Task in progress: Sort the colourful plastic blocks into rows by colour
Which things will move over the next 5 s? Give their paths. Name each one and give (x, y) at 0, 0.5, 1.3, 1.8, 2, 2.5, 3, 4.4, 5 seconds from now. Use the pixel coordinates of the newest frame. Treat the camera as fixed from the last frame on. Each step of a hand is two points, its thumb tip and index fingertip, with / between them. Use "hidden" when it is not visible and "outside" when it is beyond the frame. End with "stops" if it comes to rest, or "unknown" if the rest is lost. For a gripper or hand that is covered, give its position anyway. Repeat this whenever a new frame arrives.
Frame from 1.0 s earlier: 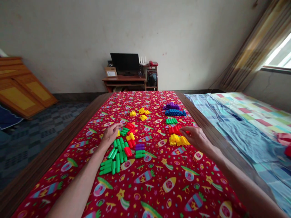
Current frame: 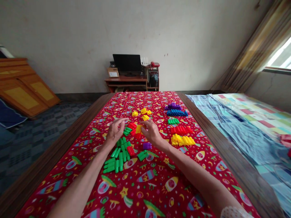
yellow plastic block: (139, 129) (143, 128) (196, 139) (194, 140) (194, 140) (194, 140) (194, 140) hidden hidden
yellow plastic block: (120, 133) (120, 133) (120, 130) (120, 132) (121, 126) (153, 146) (166, 155) (182, 140) (175, 140)
left hand: (126, 122)/(129, 121) (145, 129)/(143, 128) (124, 131)/(124, 128) (123, 135)/(124, 130) (126, 129)/(126, 122) (155, 148)/(157, 135) (167, 151)/(162, 143) (177, 141)/(181, 143) (163, 132)/(165, 132)
right hand: (142, 128)/(139, 125) (143, 126)/(142, 127) (196, 135)/(196, 133) (196, 138)/(197, 144) (198, 135)/(196, 136) (155, 150)/(151, 144) (173, 155)/(164, 143) (190, 142)/(184, 135) (194, 138)/(187, 132)

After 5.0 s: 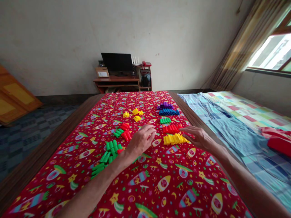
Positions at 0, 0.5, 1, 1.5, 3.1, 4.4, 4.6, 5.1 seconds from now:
yellow plastic block: (137, 118) (137, 118) (140, 124) (184, 130) hidden hidden hidden hidden
yellow plastic block: (141, 113) (141, 113) (141, 113) (141, 113) (139, 112) (172, 137) (170, 137) hidden
left hand: (154, 132)/(156, 133) (121, 135)/(123, 130) stops
right hand: (184, 137)/(177, 131) (143, 121)/(140, 121) (142, 125)/(138, 124) (187, 134)/(181, 129) (139, 117)/(139, 114) (176, 140)/(176, 142) (173, 140)/(176, 142) (145, 117)/(146, 117)

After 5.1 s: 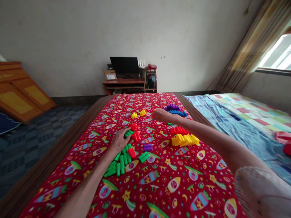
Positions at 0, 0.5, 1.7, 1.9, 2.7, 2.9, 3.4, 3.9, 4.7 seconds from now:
yellow plastic block: (143, 113) hidden (188, 134) (188, 135) hidden hidden hidden hidden hidden
right hand: (154, 118)/(154, 118) (142, 115)/(139, 115) (187, 136)/(189, 136) (193, 129)/(191, 131) (190, 140)/(183, 133) (186, 140)/(180, 130) (182, 143)/(175, 137) unknown

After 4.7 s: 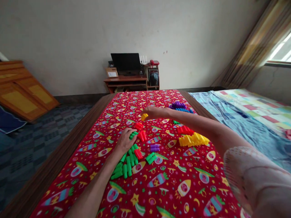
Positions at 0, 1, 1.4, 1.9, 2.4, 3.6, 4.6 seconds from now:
yellow plastic block: (144, 117) (194, 136) hidden hidden hidden hidden hidden
green plastic block: (133, 135) (133, 135) (134, 132) (157, 143) (172, 128) hidden hidden
green plastic block: hidden hidden hidden (130, 145) hidden (135, 131) (195, 118)
left hand: (135, 135)/(137, 131) (136, 135)/(137, 131) (137, 133)/(137, 127) (160, 148)/(153, 128) (148, 136)/(147, 132) (134, 131)/(131, 125) (135, 140)/(137, 135)
right hand: (146, 119)/(142, 117) (192, 141)/(188, 135) (161, 166)/(155, 163) (156, 151)/(151, 146) (174, 134)/(168, 121) (177, 120)/(170, 116) (195, 121)/(192, 117)

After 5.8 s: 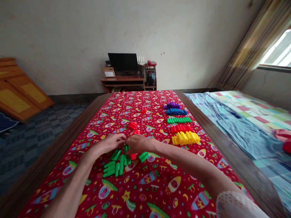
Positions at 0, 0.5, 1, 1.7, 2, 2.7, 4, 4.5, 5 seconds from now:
green plastic block: (127, 148) (134, 138) (141, 138) (149, 133) (170, 118) hidden hidden hidden hidden
green plastic block: (144, 157) (144, 157) (144, 157) (144, 157) (144, 157) (144, 157) (169, 120) (175, 119) hidden
red plastic block: (134, 156) (130, 146) (125, 146) (135, 149) stops
left hand: (127, 143)/(125, 145) (132, 133)/(133, 134) (137, 133)/(136, 132) (143, 137)/(143, 140) (139, 134)/(139, 138) (138, 132)/(138, 134) (130, 134)/(133, 133) stops
right hand: (126, 155)/(127, 148) (132, 132)/(130, 133) (142, 133)/(136, 130) (151, 135)/(147, 135) (170, 121)/(166, 118) unknown

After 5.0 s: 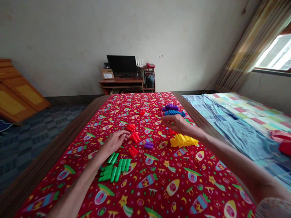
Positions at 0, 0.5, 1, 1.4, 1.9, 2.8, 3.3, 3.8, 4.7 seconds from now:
green plastic block: (115, 174) hidden hidden hidden (147, 145) (163, 131) (181, 118) hidden hidden
green plastic block: (126, 165) (126, 165) (126, 165) (126, 165) (126, 165) (126, 165) (126, 165) (155, 161) (158, 146)
left hand: (127, 134)/(130, 135) (120, 132)/(124, 131) (123, 132)/(127, 132) (134, 137)/(137, 137) (149, 145)/(149, 141) (147, 141)/(148, 139) (137, 136)/(140, 136) (152, 162)/(160, 159) (152, 149)/(151, 137)

